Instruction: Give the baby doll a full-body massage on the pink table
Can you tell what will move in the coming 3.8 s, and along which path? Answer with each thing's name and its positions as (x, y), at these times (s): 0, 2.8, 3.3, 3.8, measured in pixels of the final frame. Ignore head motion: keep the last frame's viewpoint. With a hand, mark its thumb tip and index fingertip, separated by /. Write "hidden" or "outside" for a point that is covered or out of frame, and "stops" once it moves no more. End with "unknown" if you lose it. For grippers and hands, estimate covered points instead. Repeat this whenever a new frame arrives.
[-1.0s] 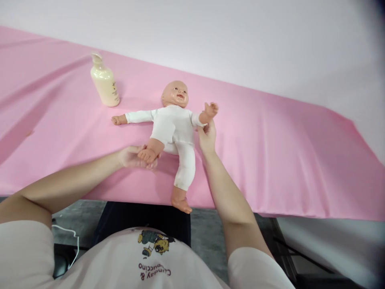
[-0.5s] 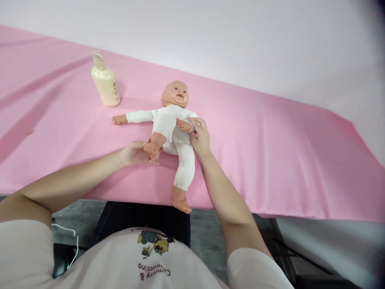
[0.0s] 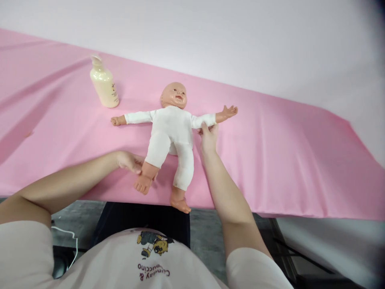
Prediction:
right hand: (202, 122)/(206, 118) (192, 125)/(198, 115) (190, 130)/(187, 119) (190, 132)/(184, 120)

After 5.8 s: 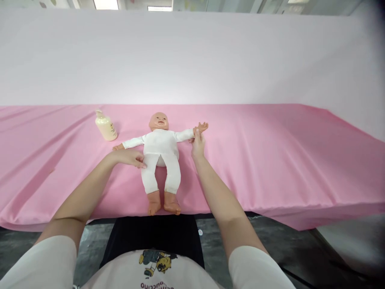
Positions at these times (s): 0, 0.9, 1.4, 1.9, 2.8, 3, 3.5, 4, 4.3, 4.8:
left hand: (145, 168)/(140, 166) (189, 129)/(187, 135) (192, 139)/(192, 138) (191, 138)/(195, 132) (188, 129)/(191, 132) (190, 133)/(193, 135) (190, 130)/(191, 137) (187, 128)/(188, 133) (189, 131)/(189, 129) (192, 136)/(191, 131)
right hand: (197, 129)/(193, 128) (182, 134)/(183, 128) (193, 131)/(183, 133) unknown

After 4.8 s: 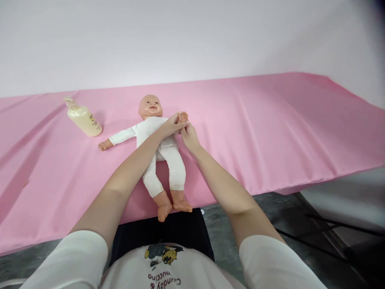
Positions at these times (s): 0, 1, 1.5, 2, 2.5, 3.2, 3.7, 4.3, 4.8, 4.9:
left hand: (190, 122)/(188, 115) (186, 116)/(185, 117) (187, 116)/(184, 114) (182, 110)/(187, 114) (184, 117)/(187, 114) (190, 120)/(191, 119) (190, 124)/(192, 114) (184, 118)/(187, 114) (182, 115)/(185, 117) (182, 115)/(186, 114)
right hand: (179, 121)/(176, 115) (184, 118)/(177, 124) (181, 121)/(177, 117) (178, 122)/(177, 116) (185, 118)/(186, 116) (185, 118)/(183, 117) (193, 117)/(185, 113) (186, 117)/(187, 116) (181, 120)/(184, 111) (180, 121)/(184, 111)

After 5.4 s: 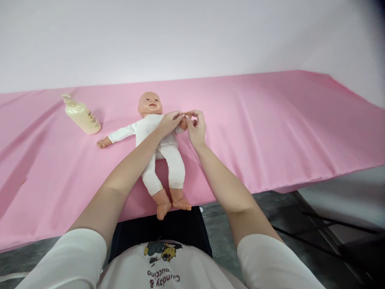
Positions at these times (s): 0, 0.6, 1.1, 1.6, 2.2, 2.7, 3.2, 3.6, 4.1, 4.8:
left hand: (183, 116)/(186, 118) (182, 114)/(183, 120) (188, 128)/(187, 123) (188, 128)/(187, 126) (189, 129)/(188, 127) (189, 125)/(190, 123) (191, 125)/(188, 125) (187, 125)/(190, 123) (190, 124)/(191, 125) (165, 119)/(170, 121)
right hand: (186, 115)/(187, 114) (186, 115)/(188, 113) (185, 116)/(189, 114) (184, 117)/(189, 116) (186, 114)/(188, 118) (185, 115)/(185, 117) (189, 113)/(190, 113) (196, 111)/(193, 109) (189, 112)/(189, 112) (210, 115)/(205, 117)

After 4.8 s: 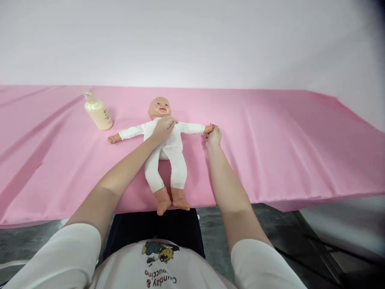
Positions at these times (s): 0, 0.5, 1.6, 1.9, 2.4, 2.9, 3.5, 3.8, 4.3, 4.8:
baby doll in white onesie: (164, 142) (164, 144) (163, 145) (161, 146) stops
left hand: (174, 122)/(178, 124) (139, 140)/(141, 137) (131, 130)/(128, 127) (136, 134)/(135, 134) (142, 139)/(141, 140) (138, 138)/(140, 137) (138, 136)/(139, 140) (135, 134)/(138, 136) (143, 143)/(139, 129) (137, 134)/(137, 132)
right hand: (216, 123)/(211, 124) (206, 128)/(212, 125) (189, 128)/(194, 117) (143, 133)/(137, 126) (137, 142)/(130, 139) (138, 140)/(132, 139) (139, 139)/(133, 138) (139, 141)/(134, 132) (141, 144)/(134, 137) (141, 143)/(134, 132)

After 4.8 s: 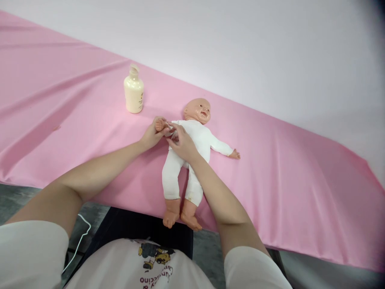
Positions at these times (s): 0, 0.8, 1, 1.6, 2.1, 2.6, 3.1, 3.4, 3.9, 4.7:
left hand: (170, 128)/(167, 126) (170, 136)/(171, 128) (172, 134)/(170, 127) (172, 134)/(169, 133) (169, 132)/(167, 132) (171, 138)/(168, 136) (170, 132)/(167, 133) (172, 132)/(168, 132) (170, 128)/(168, 132) (172, 140)/(168, 117)
right hand: (169, 140)/(167, 125) (170, 139)/(171, 123) (170, 138)/(171, 123) (171, 139)/(169, 124) (170, 139)/(166, 126) (170, 137)/(164, 133) (172, 136)/(166, 129) (171, 137)/(168, 127) stops

